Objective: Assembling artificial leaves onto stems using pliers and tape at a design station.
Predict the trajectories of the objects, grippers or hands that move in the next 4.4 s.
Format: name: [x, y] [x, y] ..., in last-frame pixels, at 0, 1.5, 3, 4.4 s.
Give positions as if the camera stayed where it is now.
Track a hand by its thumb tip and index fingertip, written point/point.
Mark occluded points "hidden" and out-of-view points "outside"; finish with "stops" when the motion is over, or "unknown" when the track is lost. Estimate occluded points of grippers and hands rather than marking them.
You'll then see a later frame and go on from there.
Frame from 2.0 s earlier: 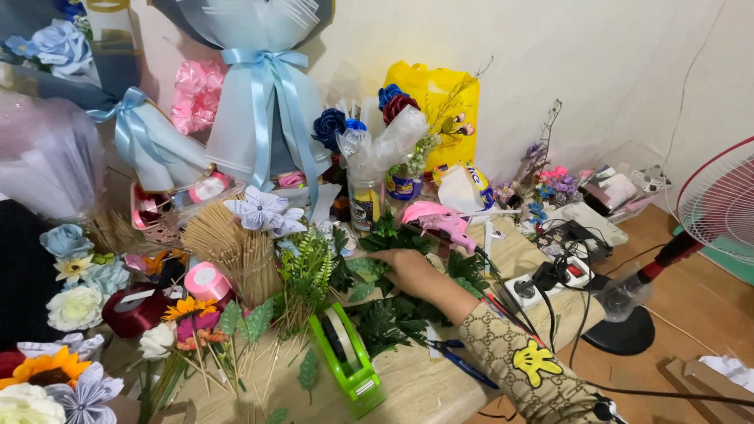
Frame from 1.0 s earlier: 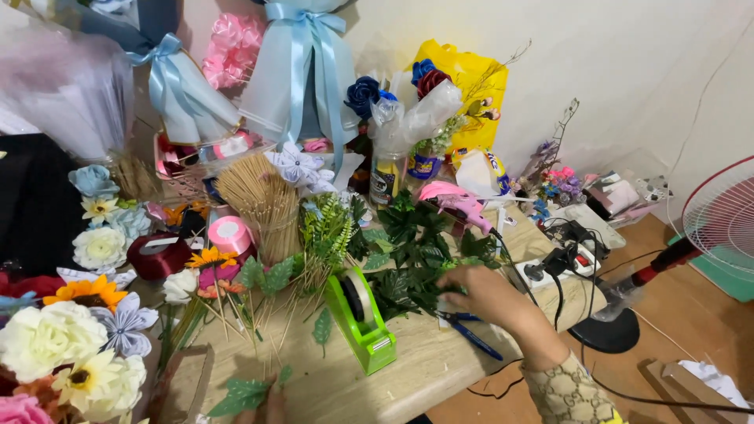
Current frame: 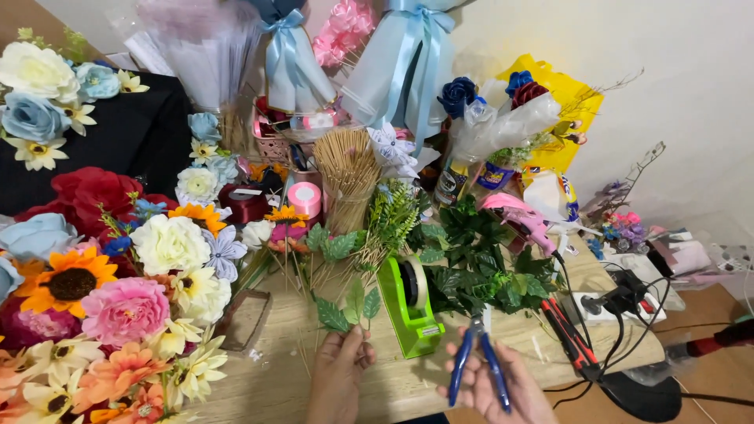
blue-handled cutting pliers: [478, 353] [408, 370] [406, 375] [410, 376]
speckled green three-leaf sprig: [350, 310] [354, 336] [352, 339] [360, 364]
left hand: [356, 332]/[361, 331] [369, 355]/[366, 344] [367, 359]/[366, 349] [376, 363]/[372, 357]
right hand: [497, 340]/[459, 329] [405, 390]/[401, 356] [402, 384]/[410, 380] [403, 382]/[402, 378]

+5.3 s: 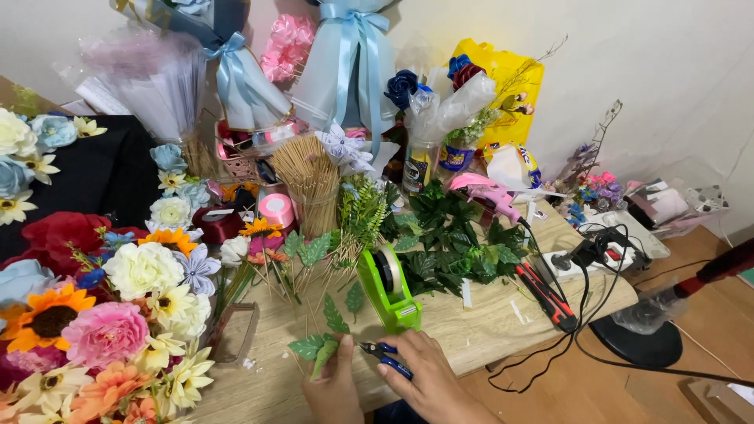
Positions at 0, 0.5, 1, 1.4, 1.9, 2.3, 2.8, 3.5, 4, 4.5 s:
blue-handled cutting pliers: [386, 356] [383, 355] [383, 353] [388, 352] [392, 349] [438, 328] [499, 318] [497, 307] stops
speckled green three-leaf sprig: [324, 340] [326, 342] [330, 343] [341, 335] [344, 332] [409, 309] [457, 281] [340, 303] [348, 302] [348, 302]
left hand: [348, 344]/[343, 340] [350, 346]/[345, 340] [353, 349]/[347, 343] [359, 347]/[352, 340] [362, 344]/[357, 337] [423, 317]/[420, 312] [468, 294]/[466, 288] [336, 324]/[336, 318] [347, 320]/[327, 294] [462, 267]/[463, 270]
right hand: [382, 367]/[380, 344] [379, 365]/[377, 338] [379, 363]/[373, 349] [382, 359]/[382, 342] [391, 357]/[380, 355] [444, 338]/[429, 336] [505, 305]/[487, 312] [508, 291]/[485, 294] [504, 287]/[481, 294] [500, 289]/[482, 293]

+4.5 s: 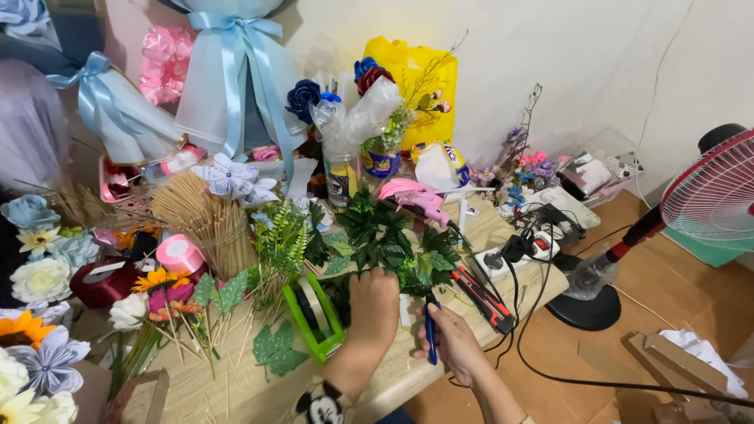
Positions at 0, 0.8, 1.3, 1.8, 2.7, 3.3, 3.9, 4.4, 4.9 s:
blue-handled cutting pliers: [431, 326] [431, 332] [354, 357] [332, 358] [322, 376] [307, 406] [297, 413] [294, 415] [298, 421]
bright green small-leaved sprig: [409, 271] [332, 260] [301, 334] [273, 363] [251, 383] [239, 407] [240, 393] [224, 406] [237, 410]
left hand: [391, 288]/[393, 291] [337, 302]/[340, 290] [327, 371]/[319, 352] [305, 387]/[306, 369] [286, 385]/[295, 378] [275, 395]/[281, 379] [267, 398]/[276, 398] [254, 401]/[258, 391] [268, 411]/[269, 396]
right hand: [433, 306]/[416, 313] [431, 324]/[415, 320] [333, 375]/[336, 352] [306, 387]/[310, 360] [303, 402]/[297, 378] outside/[300, 395] outside/[305, 411] outside/[292, 417] outside/[292, 420]

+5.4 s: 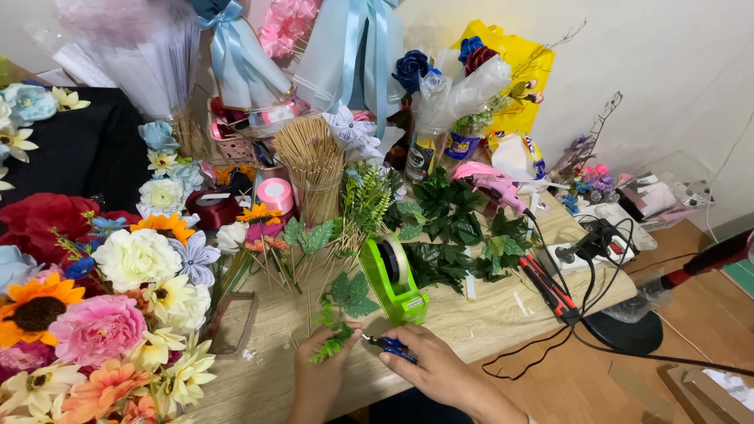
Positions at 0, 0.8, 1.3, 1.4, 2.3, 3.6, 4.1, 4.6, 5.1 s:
blue-handled cutting pliers: [390, 346] [397, 352] [399, 355] [400, 353] [394, 350] [531, 282] [507, 277] [529, 280] [529, 280]
bright green small-leaved sprig: [330, 333] [335, 337] [334, 335] [331, 334] [325, 334] [364, 310] [333, 281] stops
dark green ivy leaf bunch: [439, 265] [439, 265] [439, 265] [439, 265] [439, 265] [439, 265] [439, 265] [441, 259] [477, 259]
left hand: [359, 338]/[359, 327] [362, 342]/[365, 333] [363, 340]/[364, 332] [360, 336]/[360, 333] [353, 329]/[354, 325] [403, 319]/[399, 318] [349, 309]/[331, 297] [342, 306]/[332, 304] [333, 306]/[328, 306]
right hand: [384, 354]/[383, 347] [387, 356]/[387, 351] [386, 356]/[387, 350] [388, 354]/[389, 354] [379, 351]/[374, 350] [502, 299]/[505, 284] [483, 291]/[494, 275] [451, 277]/[454, 275] [503, 276]/[505, 263]

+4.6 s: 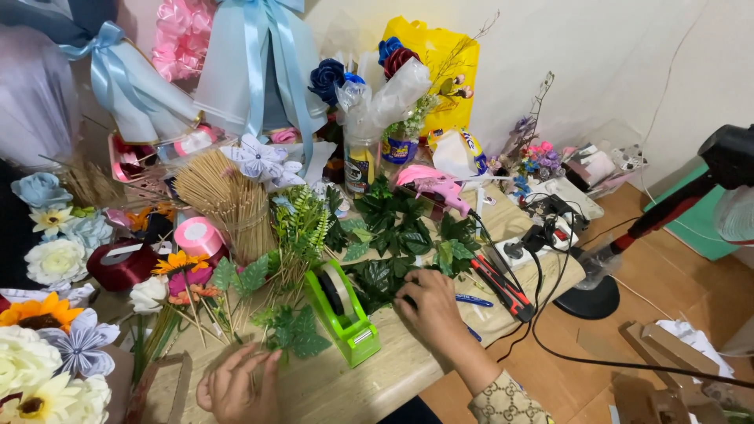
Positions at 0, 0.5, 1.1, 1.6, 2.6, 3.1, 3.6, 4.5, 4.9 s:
blue-handled cutting pliers: [467, 311] [467, 311] [467, 311] [467, 311] [467, 311] [455, 311] [444, 348] outside outside
speckled green three-leaf sprig: [356, 238] [356, 238] [356, 238] [354, 244] [336, 351] [306, 390] [261, 384] [303, 370] [274, 364]
dark green ivy leaf bunch: [388, 280] [424, 276] stops
small dark green ivy sprig: hidden hidden hidden hidden [419, 297] [419, 297] [402, 340] stops
left hand: [280, 356]/[268, 357] [270, 358]/[264, 359] [270, 361]/[264, 360] [269, 362]/[266, 363] [365, 388]/[357, 366] [335, 389]/[337, 379] [283, 381]/[288, 370] [329, 391]/[326, 377] [286, 387]/[294, 371]
right hand: [397, 302]/[401, 298] [452, 291]/[452, 276] [396, 293]/[387, 277] [376, 264]/[375, 253] [400, 376]/[396, 333] [450, 326]/[464, 286] [454, 340]/[425, 322] outside/[334, 386] outside/[338, 389]

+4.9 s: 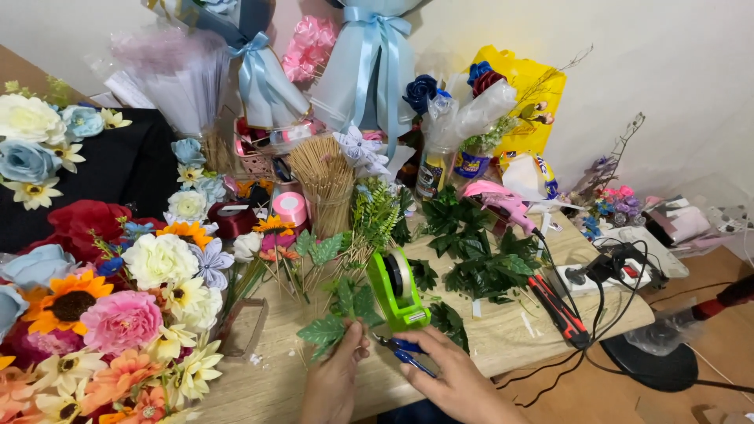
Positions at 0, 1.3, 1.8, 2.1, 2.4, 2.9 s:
speckled green three-leaf sprig: [337, 322] [327, 346] [327, 336] [330, 323] [326, 326] [324, 331]
right hand: [407, 369]/[396, 341] [393, 367]/[393, 339] [393, 362]/[392, 349] [392, 360]/[388, 359] [388, 365]/[384, 357] [386, 365]/[381, 350]

